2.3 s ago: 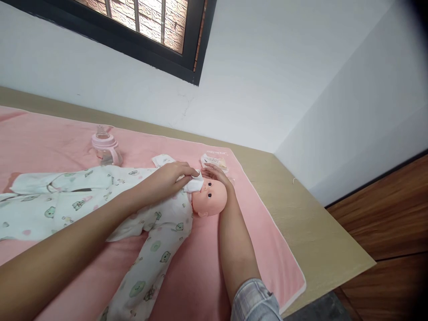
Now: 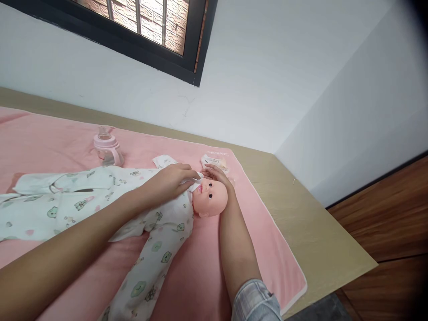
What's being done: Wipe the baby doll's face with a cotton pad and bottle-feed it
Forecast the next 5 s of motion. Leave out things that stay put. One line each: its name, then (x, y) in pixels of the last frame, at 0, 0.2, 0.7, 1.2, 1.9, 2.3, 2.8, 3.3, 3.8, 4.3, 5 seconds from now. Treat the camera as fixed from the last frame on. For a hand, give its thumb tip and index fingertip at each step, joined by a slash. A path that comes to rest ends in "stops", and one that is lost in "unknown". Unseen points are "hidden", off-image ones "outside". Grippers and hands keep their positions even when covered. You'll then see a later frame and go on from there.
white cotton pad: (196, 182) (199, 185) (199, 184) (171, 162) (179, 168) (222, 167) (214, 162) stops
pink baby bottle: (108, 150) (108, 150) (108, 150) (108, 150) (108, 150) (108, 150) (108, 150) (108, 150) (103, 150) (101, 149) (122, 129)
clear bottle cap: hidden hidden hidden hidden hidden hidden hidden (230, 180) (230, 182) (230, 181) (227, 144)
left hand: (194, 181)/(199, 183) (197, 183)/(202, 186) (198, 182)/(202, 186) (169, 160)/(172, 163) (163, 163)/(167, 164) (134, 142)/(142, 143) (125, 135)/(128, 124) unknown
right hand: (208, 169)/(207, 165) (208, 169)/(207, 165) (208, 169)/(207, 165) (217, 154)/(212, 156) (194, 165)/(187, 171) (229, 166)/(224, 161) (218, 165)/(219, 158) (232, 170)/(231, 166) (228, 187)/(228, 179) (229, 186)/(230, 176) (219, 144)/(230, 137)

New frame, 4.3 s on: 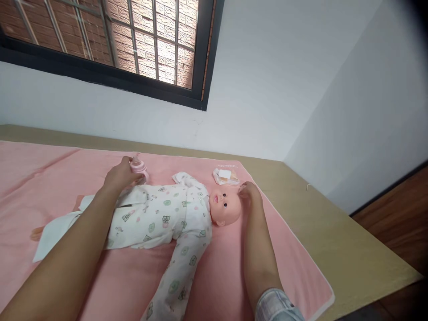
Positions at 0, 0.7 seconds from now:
pink baby bottle: (138, 171) (160, 157)
clear bottle cap: (242, 191) (235, 158)
left hand: (146, 173)/(134, 162) (165, 162)/(159, 140)
right hand: (241, 195)/(242, 186) (229, 159)/(237, 151)

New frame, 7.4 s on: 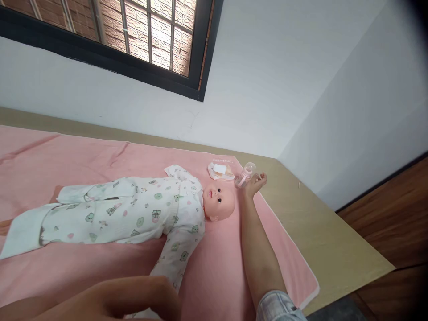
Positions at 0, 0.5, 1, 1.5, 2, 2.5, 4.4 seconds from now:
pink baby bottle: (243, 177) (244, 176) (244, 164) (191, 163) (179, 167) (139, 154) (120, 165)
clear bottle cap: (249, 169) (249, 169) (255, 156) (205, 148) (216, 153) (242, 170) (238, 183)
right hand: (258, 175)/(263, 173) (243, 173)/(256, 163) (246, 158)/(264, 149) (191, 163)/(216, 135) (207, 155)/(229, 136) (239, 172)/(247, 163) (241, 175)/(247, 175)

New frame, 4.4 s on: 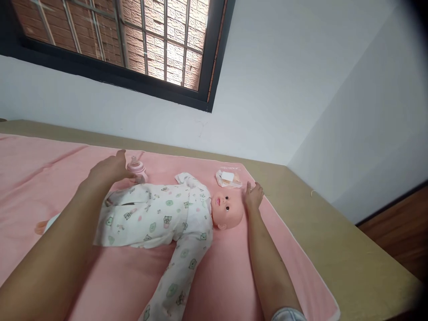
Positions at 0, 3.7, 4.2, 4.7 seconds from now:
pink baby bottle: (136, 172) (136, 172) (150, 158) (173, 161)
left hand: (145, 175)/(125, 152) (140, 175)/(125, 157) (160, 161)/(148, 150) (183, 166)/(179, 153)
right hand: (249, 182)/(256, 182) (203, 209)/(206, 197) unknown

